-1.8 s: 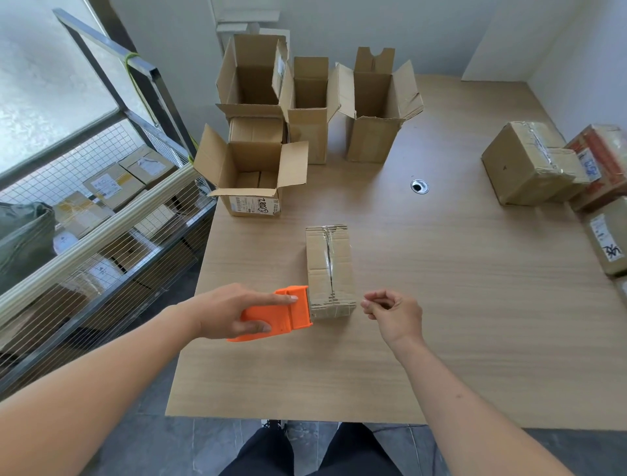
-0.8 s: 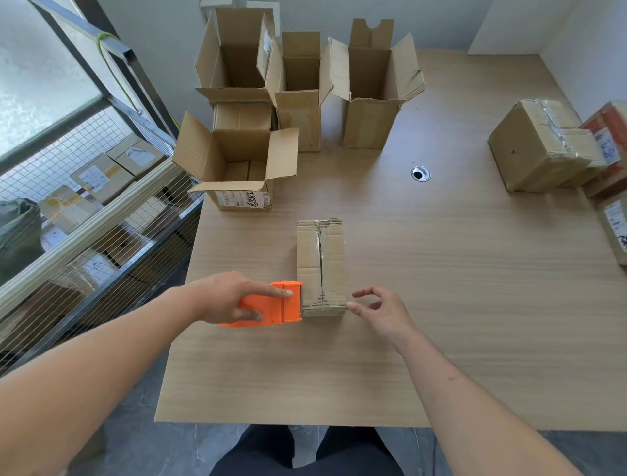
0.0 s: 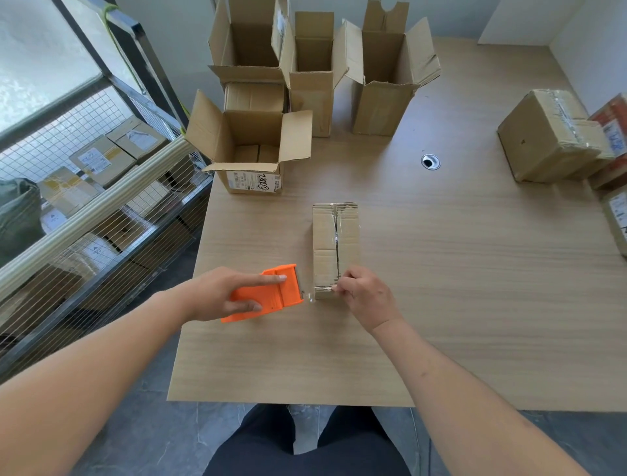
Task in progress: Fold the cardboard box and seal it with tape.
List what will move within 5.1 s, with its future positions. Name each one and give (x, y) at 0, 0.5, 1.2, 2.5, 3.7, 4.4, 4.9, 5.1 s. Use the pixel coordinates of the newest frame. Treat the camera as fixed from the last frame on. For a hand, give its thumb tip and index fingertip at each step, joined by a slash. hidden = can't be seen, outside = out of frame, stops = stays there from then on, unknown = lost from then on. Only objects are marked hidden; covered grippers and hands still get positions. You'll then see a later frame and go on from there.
orange tape dispenser: (265, 294) (259, 299) (274, 303) (258, 265) (246, 244) (259, 256) (255, 276) (255, 273)
narrow cardboard box: (336, 249) (332, 250) (331, 246) (330, 246) (324, 243) (317, 238) stops
left hand: (261, 305)/(283, 275) (261, 307)/(283, 277) (309, 301)/(309, 274) (280, 272)/(276, 231) (246, 265)/(246, 215) (253, 273)/(264, 221) (247, 286)/(273, 250) (247, 283)/(276, 250)
right hand: (341, 291)/(342, 294) (345, 292)/(339, 293) (312, 286)/(331, 280) (312, 294)/(331, 277) (291, 280)/(305, 248) (297, 249)/(299, 249) (353, 276)/(352, 277) (352, 281)/(350, 282)

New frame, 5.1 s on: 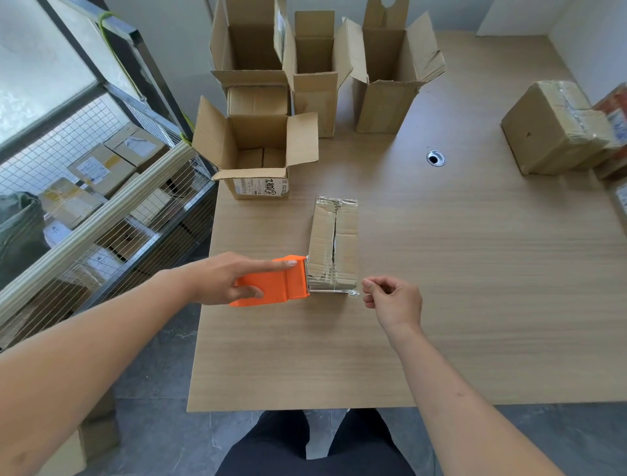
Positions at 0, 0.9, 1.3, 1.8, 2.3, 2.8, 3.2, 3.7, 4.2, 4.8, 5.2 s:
orange tape dispenser: (271, 282) (279, 272) (296, 281) (273, 285) (288, 293) (286, 296) (302, 294) (304, 290) (271, 287) (277, 264) (284, 262)
narrow cardboard box: (333, 245) (343, 238) (345, 230) (343, 228) (340, 225) (343, 227) (345, 225) (346, 224) (344, 228) stops
left hand: (263, 292)/(292, 257) (274, 276)/(307, 249) (287, 287)/(311, 252) (270, 289)/(297, 258) (315, 296)/(319, 263) (327, 292)/(320, 269) (326, 298)/(318, 275) (326, 294)/(321, 272) (298, 290)/(294, 257) (292, 278)/(288, 234) (311, 268)/(309, 234)
right hand: (367, 284)/(365, 285) (337, 294)/(338, 282) (364, 280)/(358, 276) (363, 275)/(359, 272) (325, 272)/(349, 254) (324, 274)/(347, 256) (323, 268)/(345, 257) (325, 270)/(345, 256) (328, 274)/(347, 259) (329, 288)/(350, 260) (338, 302)/(355, 267)

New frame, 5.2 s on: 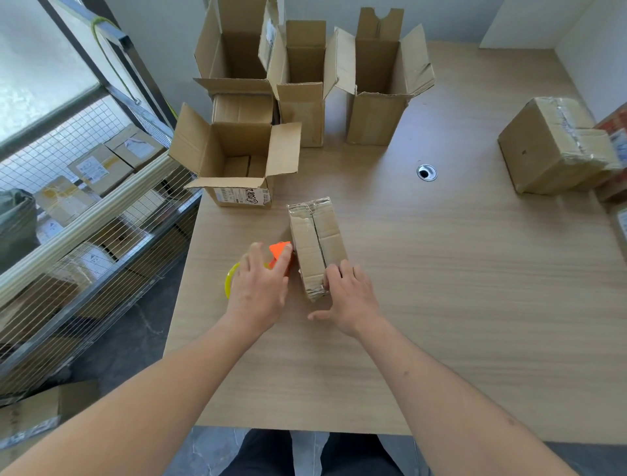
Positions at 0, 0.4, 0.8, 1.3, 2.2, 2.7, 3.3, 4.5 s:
narrow cardboard box: (317, 246) (321, 245) (333, 249) (333, 249) (332, 249) (332, 249) (331, 249) (358, 247)
left hand: (283, 282)/(283, 247) (317, 300)/(321, 279) (318, 305)/(327, 287) (308, 303)/(328, 281) (312, 283)/(334, 278) (310, 284)/(331, 280) (308, 313)/(327, 294) (326, 286)/(337, 265)
right hand: (308, 319)/(329, 283) (348, 292)/(347, 282) (362, 293)/(360, 291) (366, 297)/(363, 288) (365, 286)/(358, 285) (348, 289)/(360, 282) (333, 295)/(355, 277) (372, 255)/(392, 237)

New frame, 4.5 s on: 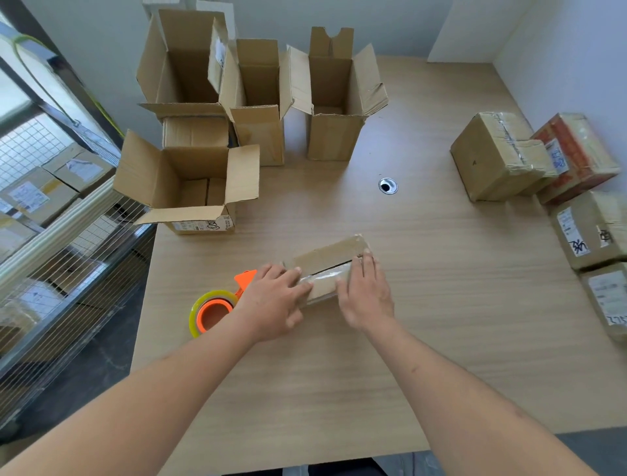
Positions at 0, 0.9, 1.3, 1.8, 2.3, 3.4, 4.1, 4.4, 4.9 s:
narrow cardboard box: (325, 271) (317, 264) (318, 263) (318, 262) (318, 263) (318, 261) (319, 261) (317, 262) (346, 249)
left hand: (296, 315)/(306, 291) (313, 310)/(316, 285) (305, 300)/(319, 277) (307, 315)/(314, 293) (309, 305)/(319, 283) (293, 310)/(322, 293) (296, 317)/(322, 295) (294, 312)/(311, 276) (293, 291)/(299, 243)
right hand: (340, 278)/(359, 257) (326, 319)/(332, 306) (331, 311)/(336, 316) (333, 312)/(331, 301) (337, 310)/(332, 308) (320, 316)/(342, 288) (312, 317)/(343, 285) (313, 309)/(331, 262) (324, 311)/(356, 256)

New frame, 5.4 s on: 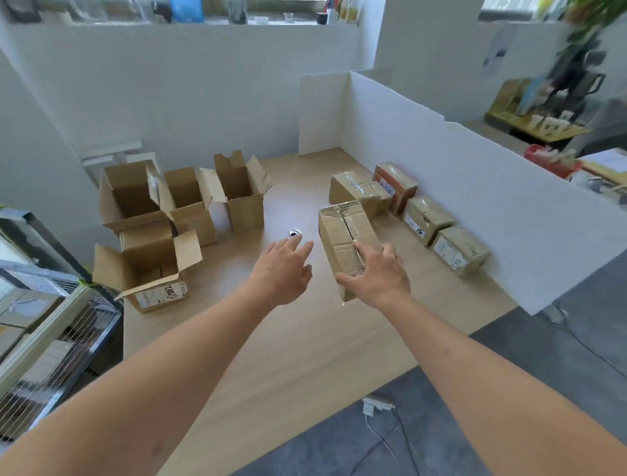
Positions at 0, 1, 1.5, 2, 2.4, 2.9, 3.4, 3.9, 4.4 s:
narrow cardboard box: (349, 245) (429, 237) (410, 226) (396, 227) stops
left hand: (310, 264)/(310, 238) (423, 239)/(415, 222) (410, 222)/(398, 210) (397, 230)/(384, 224) (400, 224)/(387, 217) (375, 218)/(359, 208) (276, 278)/(254, 261) (173, 310)/(151, 296) (142, 290)/(127, 277)
right hand: (338, 274)/(356, 240) (444, 246)/(446, 229) (419, 225)/(422, 217) (404, 231)/(409, 220) (407, 222)/(405, 218) (382, 212)/(374, 206) (287, 270)/(281, 262) (194, 289)/(196, 284) (178, 284)/(168, 267)

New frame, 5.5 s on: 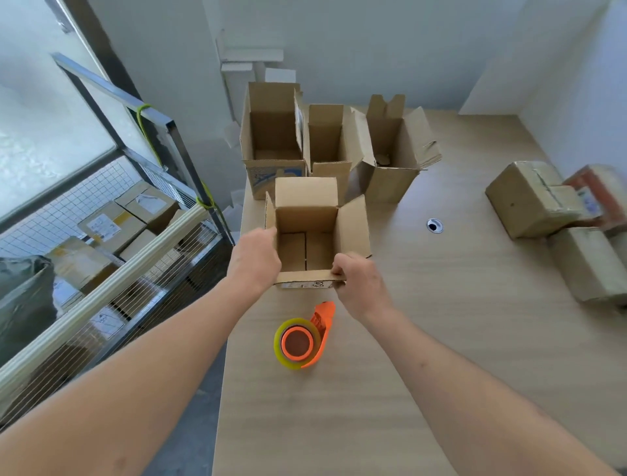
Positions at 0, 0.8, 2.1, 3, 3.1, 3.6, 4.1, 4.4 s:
orange tape dispenser: (305, 339) (305, 339) (305, 339) (305, 339) (305, 339) (298, 333) (303, 304) (345, 287)
square cardboard box with white label: (312, 240) (390, 284) (389, 295) (389, 301) (387, 299) (387, 294) (387, 294) (364, 310)
left hand: (265, 247)/(272, 233) (389, 290)/(388, 286) (397, 322)/(398, 302) (397, 321)/(373, 300) (385, 307)/(363, 300) (328, 348)/(326, 299) (312, 334)/(322, 284) (350, 319)/(366, 270)
right hand: (342, 283)/(337, 279) (445, 342)/(460, 344) (420, 311)/(448, 265) (406, 313)/(415, 287) (405, 310)/(414, 283) (402, 307)/(413, 280) (398, 309)/(410, 283) (379, 328)/(396, 293)

